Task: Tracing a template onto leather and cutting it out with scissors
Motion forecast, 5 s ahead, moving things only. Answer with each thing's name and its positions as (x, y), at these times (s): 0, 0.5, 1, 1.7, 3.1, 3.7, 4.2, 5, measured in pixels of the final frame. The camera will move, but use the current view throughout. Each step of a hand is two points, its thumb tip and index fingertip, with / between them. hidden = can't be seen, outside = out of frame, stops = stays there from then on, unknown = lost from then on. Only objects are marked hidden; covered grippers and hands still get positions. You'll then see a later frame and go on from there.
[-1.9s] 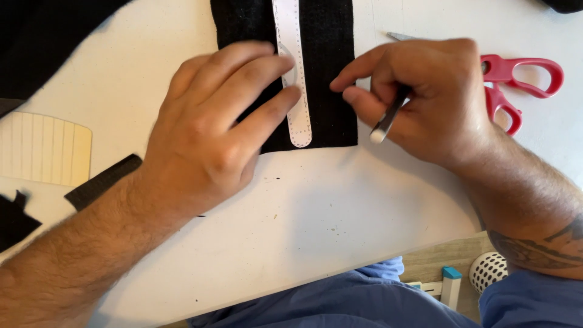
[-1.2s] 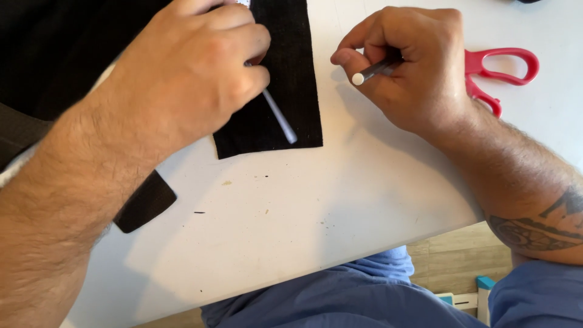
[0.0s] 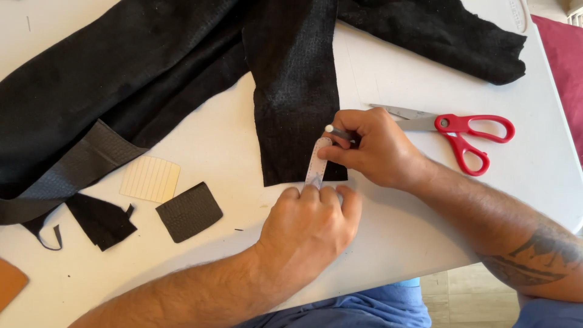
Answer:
white paper strip template: (312, 180) (310, 187) (303, 179) (303, 174) stops
black pen with white end: (344, 136) (320, 130) (317, 139) (370, 85) (334, 107) (334, 109) (335, 105) (337, 118)
left hand: (325, 202)/(335, 192) (298, 169)/(277, 172) (295, 167)/(289, 160) (292, 161)/(295, 154) (295, 159)/(301, 155) stops
right hand: (320, 150)/(354, 147) (302, 144)/(331, 134) (300, 136)/(331, 134) (356, 75)/(340, 103) (307, 123)/(318, 123) (305, 128)/(318, 129) (302, 120)/(316, 120) (296, 130)/(304, 129)

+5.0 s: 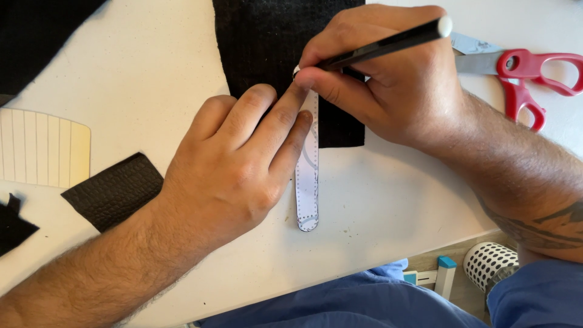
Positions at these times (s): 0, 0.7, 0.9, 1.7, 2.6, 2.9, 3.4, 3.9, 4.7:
black pen with white end: (373, 50) (379, 24) (377, 33) (371, 58) (352, 27) (354, 29) (352, 36) (350, 39) (348, 50)
left hand: (293, 129)/(300, 109) (297, 124)/(301, 112) (294, 123)/(301, 111) (302, 115)/(304, 107) (290, 137)/(294, 114) (290, 138)/(294, 111) (299, 137)/(309, 115) (285, 173)/(299, 149) (288, 178)/(298, 143)
right hand: (295, 70)/(307, 66) (318, 38)/(334, 51) (316, 49)/(335, 59) (313, 107)/(318, 98) (320, 25)/(341, 60) (316, 30)/(327, 40) (297, 43)/(312, 62) (298, 48)/(312, 64) (292, 84)/(303, 86)

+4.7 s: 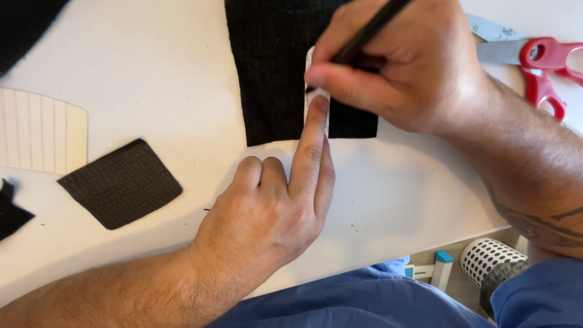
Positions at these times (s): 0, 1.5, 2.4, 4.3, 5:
black pen with white end: (367, 34) outside (400, 43) hidden (448, 7)
left hand: (296, 171)/(307, 134) (343, 166)/(311, 118) (313, 135)/(309, 112) (304, 153)/(322, 141) (330, 214)/(341, 202)
right hand: (304, 70)/(316, 73) (329, 13)/(342, 31) (329, 86)/(328, 87) unknown

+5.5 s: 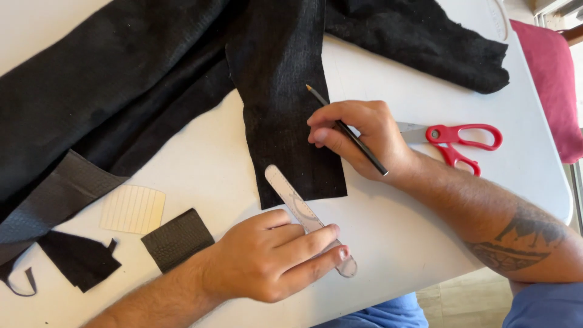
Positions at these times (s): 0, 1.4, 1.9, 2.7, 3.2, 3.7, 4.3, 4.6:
white paper strip template: (310, 220) (325, 105) (299, 131) stops
black pen with white end: (347, 130) (385, 102) (344, 126) (342, 129) stops
left hand: (332, 256)/(340, 248) (273, 168)/(268, 163) (288, 190)/(284, 169) (280, 197)/(290, 155) (280, 195)/(292, 162) (279, 194)/(292, 169) stops
right hand: (317, 131)/(313, 124) (328, 99)/(351, 96) (300, 130)/(317, 123) (301, 128)/(316, 128) (302, 129)/(316, 129) (301, 129)/(315, 129) (301, 127)/(315, 124) (301, 127)/(315, 130)

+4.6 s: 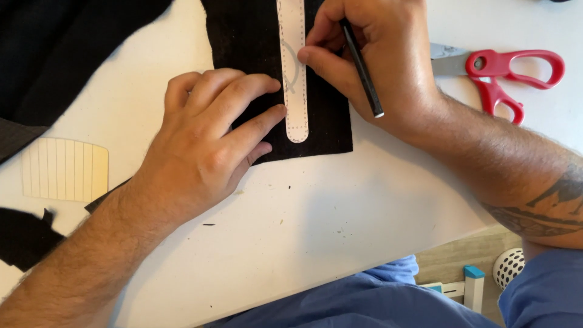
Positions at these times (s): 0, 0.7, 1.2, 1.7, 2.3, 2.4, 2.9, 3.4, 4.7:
white paper strip template: (293, 56) (294, 58) (294, 60) (293, 62) (293, 69) stops
black pen with white end: (357, 55) (356, 56) (356, 55) (355, 56) (346, 54) (380, 47) (351, 63) (346, 71) (351, 106)
left hand: (268, 146)/(280, 107) (273, 129)/(291, 114) (269, 145)/(278, 112) (268, 127)/(294, 112) (266, 120)/(291, 115) (270, 122)/(293, 115) (273, 120)/(293, 115) (274, 123)/(297, 121) (288, 134)/(302, 122)
right hand: (297, 46)/(318, 51) (299, 48)/(317, 53) (300, 47)/(312, 47) (300, 48)/(312, 45) (347, 39)/(340, 57) (333, 64)/(336, 75) (308, 93)/(316, 94) (306, 109)/(310, 105) (296, 143)/(299, 131)

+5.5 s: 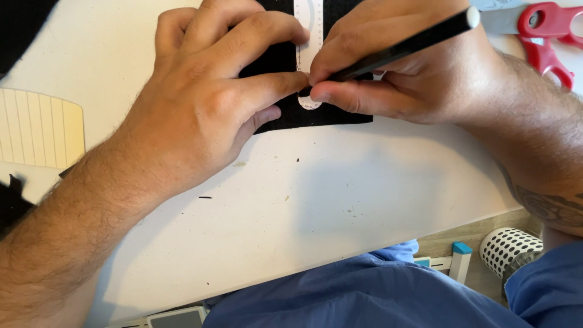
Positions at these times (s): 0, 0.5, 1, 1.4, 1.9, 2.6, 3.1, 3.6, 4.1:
black pen with white end: (390, 55) (389, 58) (391, 58) (381, 44) (369, 36) (387, 85) (387, 83) (415, 32) (385, 59)
left hand: (286, 117)/(306, 86) (293, 108)/(308, 91) (295, 104)/(313, 94) (283, 98)/(317, 97) (284, 97)/(319, 95) (292, 98)/(312, 92) (289, 99)/(313, 85) (281, 116)/(304, 80) (285, 112)/(300, 83)
right hand: (308, 95)/(315, 85) (314, 103)/(319, 92) (319, 103)/(327, 96) (323, 91)/(333, 88) (325, 79)/(332, 69) (314, 122)/(315, 101) (323, 116)/(323, 92) (334, 76)/(339, 71) (313, 94)/(320, 82)

